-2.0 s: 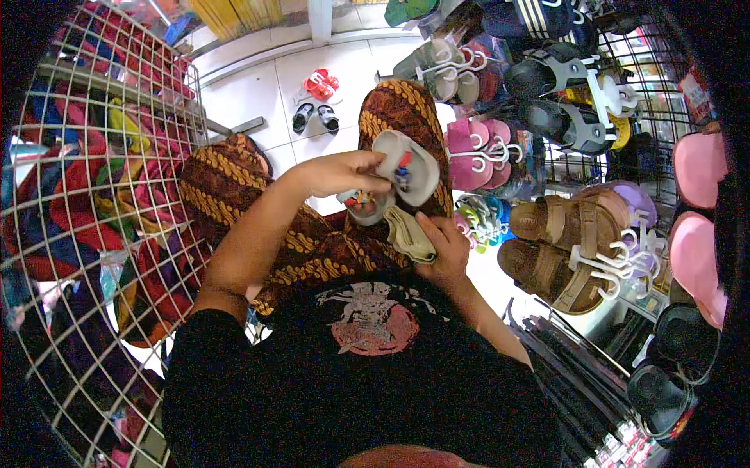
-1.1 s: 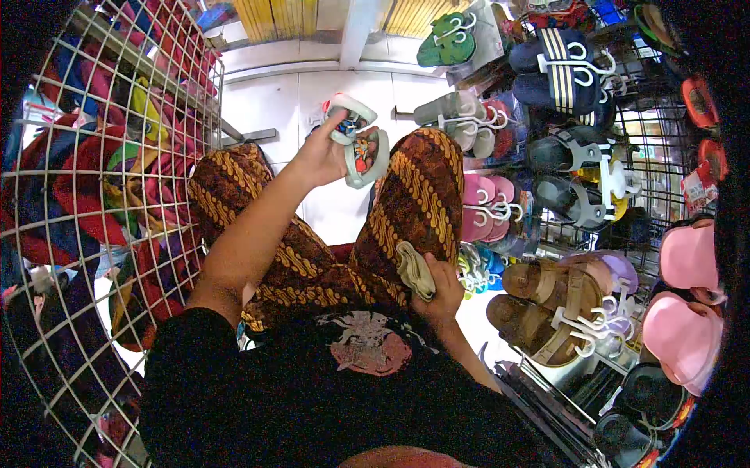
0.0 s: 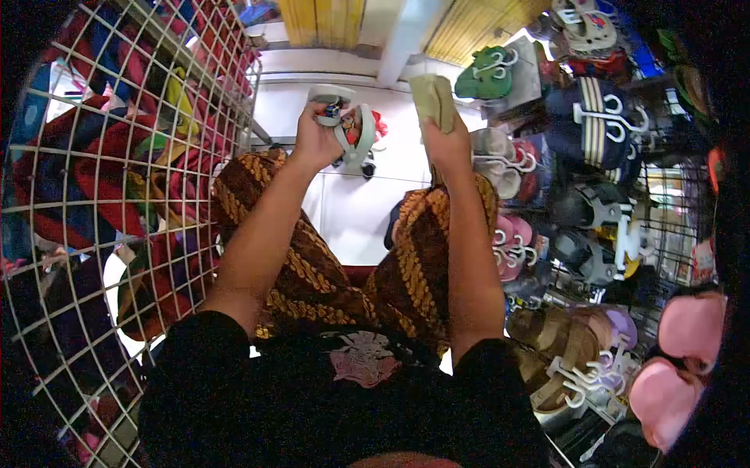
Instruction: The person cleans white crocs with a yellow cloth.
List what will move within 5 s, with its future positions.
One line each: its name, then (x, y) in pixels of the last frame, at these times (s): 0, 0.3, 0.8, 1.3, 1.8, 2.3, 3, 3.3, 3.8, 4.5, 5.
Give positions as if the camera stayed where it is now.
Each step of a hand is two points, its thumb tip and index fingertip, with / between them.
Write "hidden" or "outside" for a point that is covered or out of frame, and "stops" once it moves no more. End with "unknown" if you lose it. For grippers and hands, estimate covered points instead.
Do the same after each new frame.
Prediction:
pair of small white crocs: (346, 123) (340, 115) (338, 109) (332, 109) (332, 113) (332, 110) (337, 113) (338, 117) (351, 130) (344, 122) (349, 130)
folded yellow cloth: (434, 111) (395, 126) (389, 125) (383, 134) (383, 134) (385, 130) (384, 132) (386, 132) (395, 108) (385, 117) (384, 117)
left hand: (322, 97)/(347, 99) (315, 94)/(339, 95) (308, 91)/(331, 90) (302, 91)/(323, 89) (304, 96)/(326, 97) (299, 92)/(320, 92) (306, 94)/(328, 95) (306, 95)/(326, 95) (333, 101)/(359, 106) (326, 96)/(344, 101) (338, 101)/(358, 104)
right hand: (426, 122)/(432, 114) (384, 120)/(384, 128) (379, 122)/(381, 134) (374, 131)/(379, 140) (373, 134)/(377, 141) (381, 134)/(388, 139) (374, 129)/(377, 137) (378, 130)/(383, 138) (387, 113)/(396, 112) (379, 125)/(392, 120) (379, 125)/(390, 119)

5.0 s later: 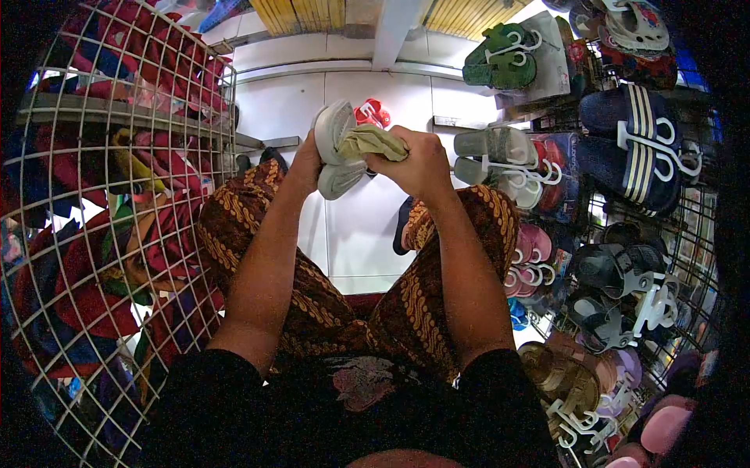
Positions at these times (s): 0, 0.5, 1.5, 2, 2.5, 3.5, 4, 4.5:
pair of small white crocs: (336, 152) (344, 158) (354, 155) (361, 164) (352, 154) (320, 137) stops
folded yellow cloth: (375, 144) (388, 123) (391, 136) (393, 134) (395, 137) (382, 142) (389, 146) (391, 146)
left hand: (317, 119)/(344, 116) (332, 125)/(355, 125) (338, 126)/(365, 132) (354, 135)/(371, 145) (339, 125)/(363, 133) (282, 127)/(308, 115) (280, 131)/(308, 115) (285, 119)/(316, 112)
right hand: (369, 158)/(383, 144) (379, 140)/(391, 126) (378, 139)/(386, 134) (385, 132)/(385, 125) (393, 127)/(382, 125) (368, 144)/(375, 142) (371, 143)/(391, 150) (383, 153)/(393, 147)

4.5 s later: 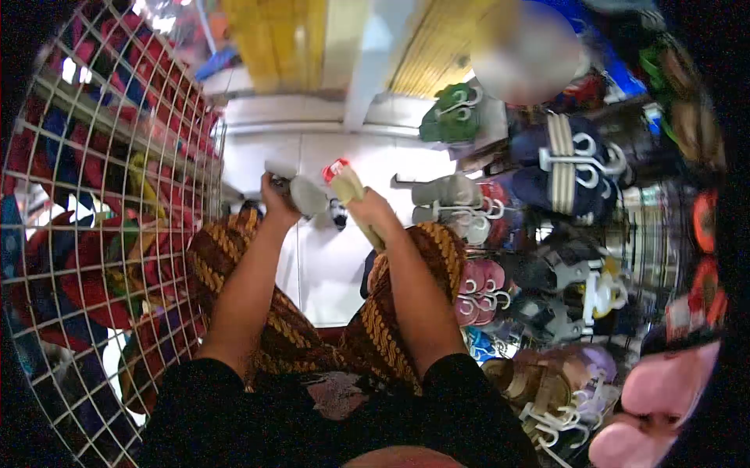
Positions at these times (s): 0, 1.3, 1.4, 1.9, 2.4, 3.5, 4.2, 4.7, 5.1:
pair of small white crocs: (296, 190) (312, 249) (309, 244) (312, 242) (311, 239) (308, 236) (301, 230) (312, 240) (313, 239)
folded yellow cloth: (354, 197) (359, 216) (350, 218) (345, 209) (347, 209) (362, 202) (334, 226) (343, 217) (347, 215)
left hand: (269, 170)/(293, 166) (282, 223)/(312, 219) (284, 218)/(313, 216) (284, 213)/(316, 212) (287, 211)/(312, 206) (273, 211)/(309, 204) (273, 206)/(304, 199) (295, 208)/(324, 205) (294, 207)/(322, 203)
right hand: (347, 202)/(356, 198) (343, 211)/(352, 207) (335, 210)/(344, 209) (328, 216)/(350, 204) (327, 225)/(362, 203) (349, 219)/(364, 194) (325, 247)/(349, 215) (334, 234)/(356, 210) (333, 237)/(359, 207)

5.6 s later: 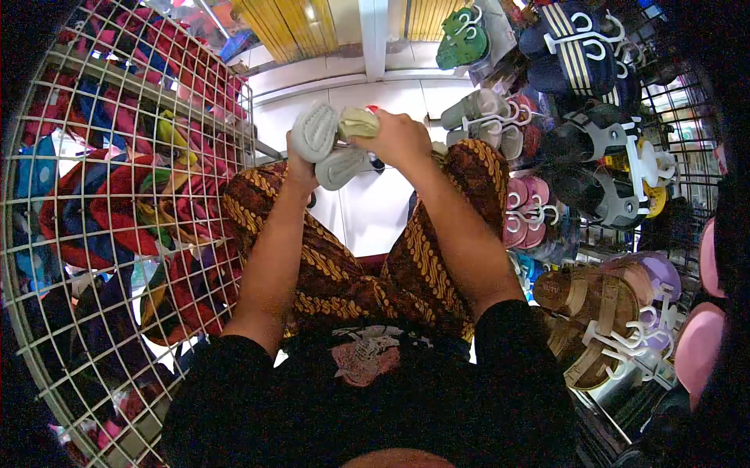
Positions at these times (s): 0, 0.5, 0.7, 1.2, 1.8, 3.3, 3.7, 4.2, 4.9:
pair of small white crocs: (326, 147) (323, 154) (318, 149) (323, 155) (332, 165) (316, 133) (305, 130) (321, 140) (308, 130)
folded yellow cloth: (362, 123) (376, 108) (388, 105) (362, 129) (368, 126) (355, 144) (365, 145) (363, 117) (371, 132)
left hand: (297, 122)/(323, 114) (299, 132)/(324, 125) (296, 131)/(320, 124) (301, 127)/(325, 121) (310, 135)/(342, 131) (289, 115)/(316, 109) (278, 118)/(297, 117) (289, 128)/(313, 119) (276, 123)/(298, 115)
right hand: (353, 142)/(375, 122) (367, 125)/(394, 111) (384, 111)/(398, 100) (371, 141)/(355, 110) (377, 137)/(359, 110) (367, 146)/(339, 131) (355, 135)/(357, 117) (364, 125)/(364, 108) (359, 111)/(367, 102)

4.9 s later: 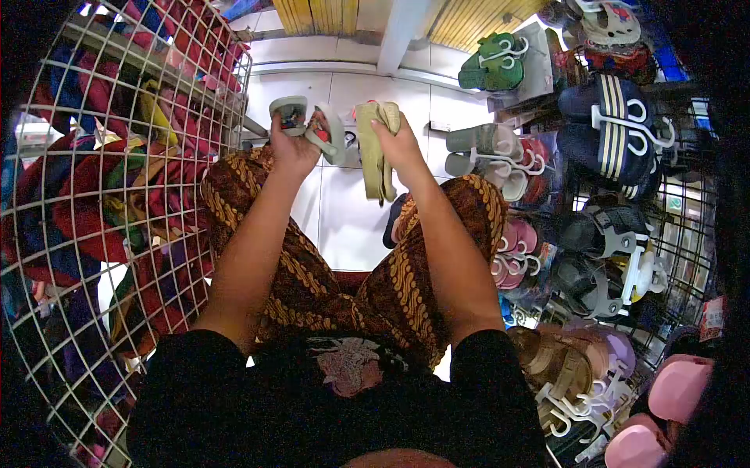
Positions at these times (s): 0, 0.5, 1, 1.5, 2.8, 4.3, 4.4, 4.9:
pair of small white crocs: (308, 126) (298, 115) (289, 119) (272, 115) (308, 163) (308, 163) (321, 171) (399, 252)
folded yellow cloth: (377, 146) (337, 137) (327, 165) (448, 163) (357, 206) (331, 243) (355, 266) (399, 298)
left hand: (274, 113)/(300, 107) (293, 111)/(306, 110) (278, 119)/(288, 116) (252, 99)/(264, 104) (286, 149)/(302, 147) (292, 150)/(306, 150) (300, 155)/(320, 154) (393, 292)/(415, 244)
right hand: (371, 122)/(380, 111) (348, 166)/(339, 122) (333, 193)/(330, 145) (450, 154)/(449, 108) (349, 198)/(368, 176) (318, 249)/(341, 210) (330, 282)/(357, 228) (415, 323)/(417, 295)

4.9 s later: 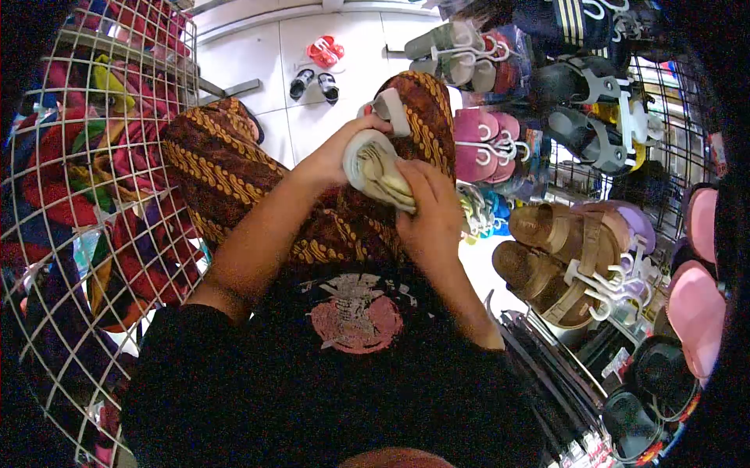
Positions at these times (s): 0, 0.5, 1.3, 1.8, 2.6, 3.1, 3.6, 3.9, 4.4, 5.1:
pair of small white crocs: (375, 138) (378, 141) (376, 149) (373, 141) (374, 147) (374, 152) (375, 153) (369, 154) (366, 163) (364, 168)
folded yellow cloth: (386, 178) (397, 190) (417, 212) (390, 214) (403, 208) (425, 248) (559, 389) (569, 320) (427, 153) (429, 153)
left hand: (379, 183)/(390, 127) (382, 189)/(385, 122) (373, 140)/(381, 136) (377, 177)/(378, 126) (373, 129)/(382, 126) (371, 135)/(384, 141) (371, 135)/(386, 114) (358, 147)/(380, 135) (329, 128)/(383, 114) (335, 134)/(383, 130)
right hand: (411, 206)/(404, 167) (418, 216)/(412, 176) (437, 238)/(423, 194) (415, 236)/(391, 194) (429, 230)/(409, 190) (419, 257)/(416, 229) (582, 408)/(527, 452) (546, 304)/(490, 317) (439, 173)/(435, 136) (443, 174)/(441, 133)

